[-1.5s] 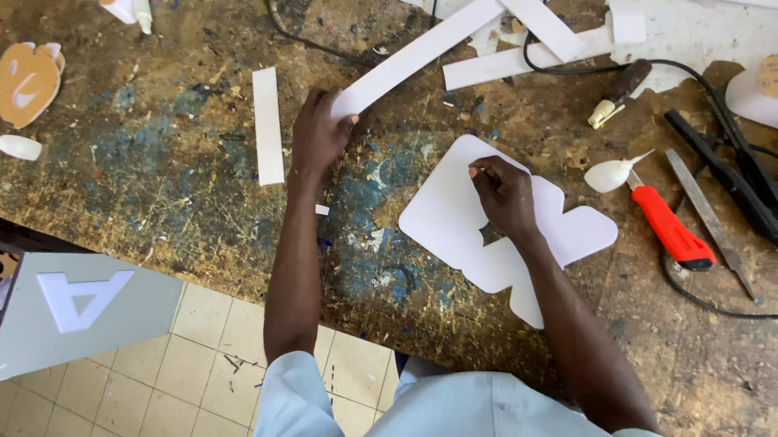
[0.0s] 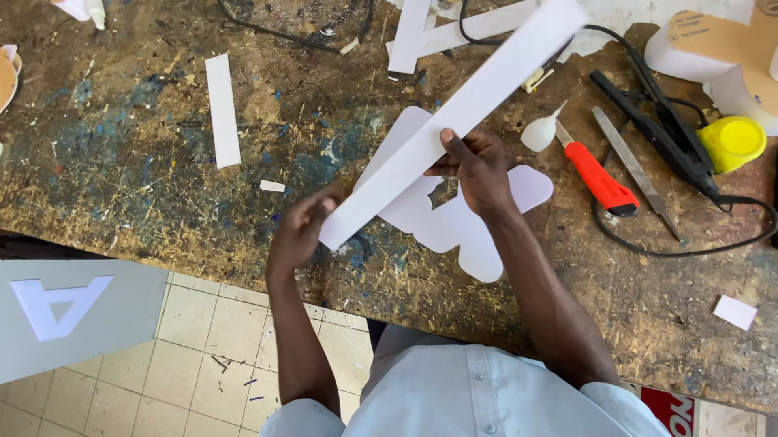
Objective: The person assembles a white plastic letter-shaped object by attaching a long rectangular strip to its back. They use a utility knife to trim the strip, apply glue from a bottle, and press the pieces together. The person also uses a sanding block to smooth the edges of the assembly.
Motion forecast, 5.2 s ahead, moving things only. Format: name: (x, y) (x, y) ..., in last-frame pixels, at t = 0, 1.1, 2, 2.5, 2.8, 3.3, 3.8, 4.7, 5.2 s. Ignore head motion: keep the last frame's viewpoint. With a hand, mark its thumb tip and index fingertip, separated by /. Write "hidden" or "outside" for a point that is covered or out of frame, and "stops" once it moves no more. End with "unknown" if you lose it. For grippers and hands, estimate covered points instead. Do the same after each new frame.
long white plastic strip: (444, 134) (574, 130) (520, 158) (520, 158) (520, 158) (519, 158) (510, 160) (281, 147) (296, 143)
white plastic strip: (411, 30) (411, 30) (408, 49) (436, 99) (439, 103) (397, 18) stops
left hand: (331, 203)/(341, 185) (291, 160)/(285, 133) (390, 106)/(394, 94) (411, 174)/(416, 157) (410, 172)/(418, 160) (400, 63)/(405, 77) (484, 200)/(475, 168) (281, 147)/(286, 124) (331, 153)/(311, 124)
right hand: (444, 134)/(436, 139) (567, 133)/(566, 127) (488, 158)/(468, 151) (443, 176)/(434, 164) (444, 178)/(436, 169) (498, 167)/(509, 145) (524, 175)/(530, 150) (486, 197)/(478, 207) (443, 190)/(441, 178)

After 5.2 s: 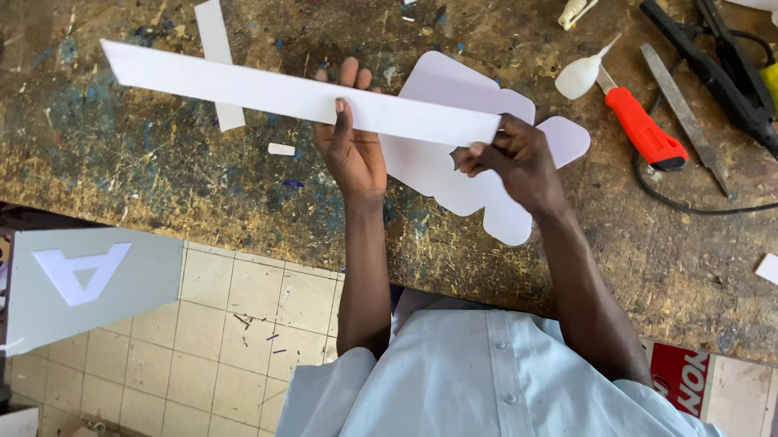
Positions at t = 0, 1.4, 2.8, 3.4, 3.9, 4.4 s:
long white plastic strip: (304, 98) (405, 108) (428, 118) (375, 132) (349, 131) (337, 135)
red utility knife: (638, 124) (638, 124) (638, 124) (657, 113) (555, 120) (541, 114)
left hand: (344, 108)/(319, 75) (412, 118)/(442, 90) (480, 133)/(501, 73) (475, 121)/(486, 92) (470, 114)/(466, 100) (461, 112)/(453, 101)
right hand: (469, 148)/(466, 133) (551, 107)/(563, 77) (571, 108)/(578, 78) (656, 134)/(670, 100) (559, 142)/(558, 121) (549, 130)/(552, 112)

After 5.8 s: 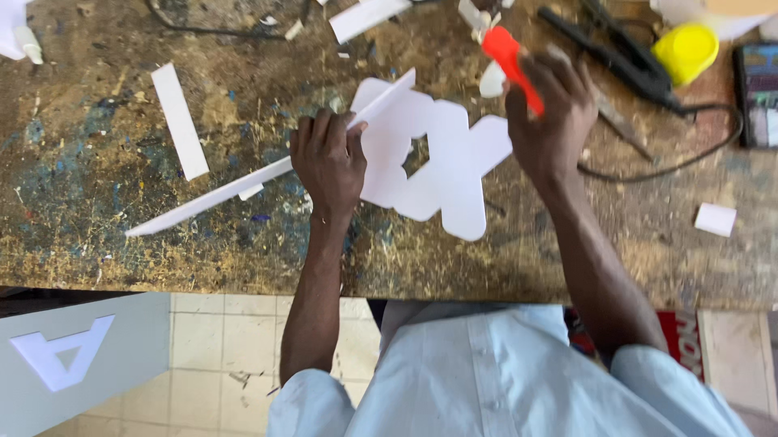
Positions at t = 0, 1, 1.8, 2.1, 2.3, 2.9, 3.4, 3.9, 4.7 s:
long white plastic strip: (277, 169) (277, 163) (277, 168) (274, 171) (275, 169) (339, 162) (334, 164) (333, 167) (316, 197)
red utility knife: (511, 63) (426, 116) (496, 67) (489, 74) (463, 90) (481, 78) (505, 74) (527, 82) (457, 154)
left hand: (360, 116)/(352, 123) (369, 110)/(359, 114) (359, 114)/(350, 122) (356, 118)/(348, 124) (361, 116)/(353, 121) (384, 136)/(377, 129) (422, 155)/(410, 106) (423, 145)/(410, 99) (406, 146)/(401, 136)
right hand: (521, 83)/(518, 60) (446, 132)/(441, 124) (502, 85)/(504, 68) (496, 90)/(498, 73) (478, 107)/(476, 92) (465, 107)/(455, 89) (458, 109)/(474, 75) (484, 103)/(498, 85) (462, 169)/(459, 144)

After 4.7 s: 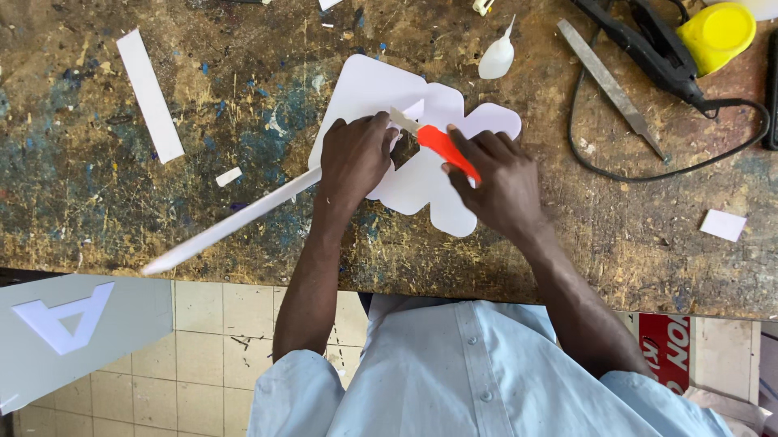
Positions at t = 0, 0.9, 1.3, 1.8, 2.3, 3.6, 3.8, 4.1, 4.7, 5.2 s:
long white plastic strip: (295, 186) (296, 193) (292, 193) (289, 218) (288, 185) (295, 210) (302, 214) (305, 220) (306, 206) (308, 208)
red utility knife: (445, 148) (450, 90) (466, 79) (586, 76) (582, 97) stops
left hand: (393, 131)/(389, 119) (367, 122)/(369, 120) (360, 119)/(357, 122) (378, 136)/(395, 93) (362, 131)/(378, 102) (390, 168)/(388, 158) (394, 171)/(401, 156) (405, 169)/(401, 157) (386, 150)/(373, 157) (387, 144)/(405, 134)
right hand: (452, 162)/(449, 135) (456, 101)/(465, 71) (476, 93)/(482, 58) (573, 118)/(601, 67) (439, 163)/(432, 135) (433, 157)/(432, 130) (435, 156)/(432, 128) (434, 153)/(432, 130) (431, 156)/(431, 131) (407, 161)/(401, 161)

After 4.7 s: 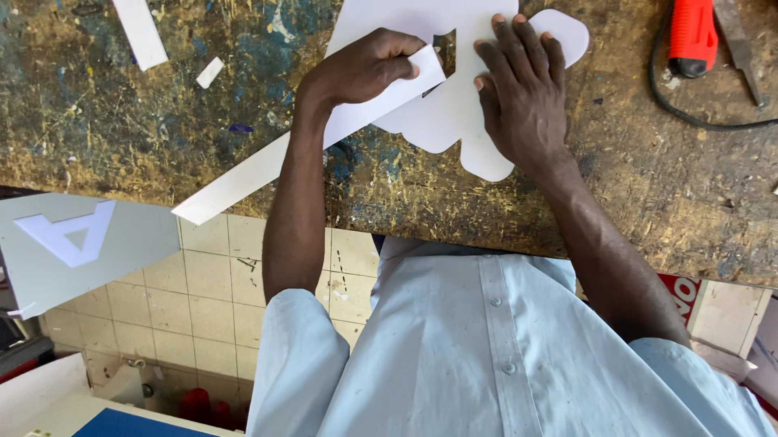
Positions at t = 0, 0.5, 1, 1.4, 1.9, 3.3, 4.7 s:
white plastic letter-shaped cutout: (447, 63) (447, 63) (447, 63) (447, 63) (447, 63) (442, 54) (435, 50)
left hand: (420, 67)/(403, 76) (423, 59)/(445, 46) (416, 55)/(438, 51) (409, 50)/(436, 50) (364, 38)/(390, 22) (437, 84)/(457, 51) (402, 97)/(427, 68)
right hand: (478, 79)/(479, 45) (446, 84)/(440, 83) (469, 51)/(466, 42) (470, 56)/(468, 46) (471, 57)/(468, 46) (471, 56)/(462, 42) (482, 34)/(465, 23)

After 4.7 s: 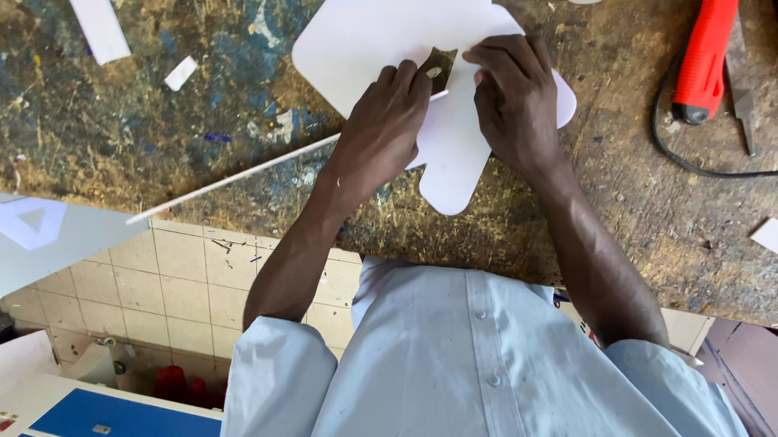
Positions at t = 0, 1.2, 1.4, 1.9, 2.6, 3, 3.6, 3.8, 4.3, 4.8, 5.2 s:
long white plastic strip: (298, 152) (318, 133) stops
white plastic letter-shaped cutout: (433, 73) (418, 64) stops
left hand: (395, 121)/(424, 95) (405, 115)/(423, 97) (402, 118)/(423, 94) (408, 111)/(422, 100) (402, 124)/(423, 96) (405, 116)/(421, 93) (399, 122)/(420, 101) (402, 121)/(420, 98) (408, 115)/(423, 97) stops

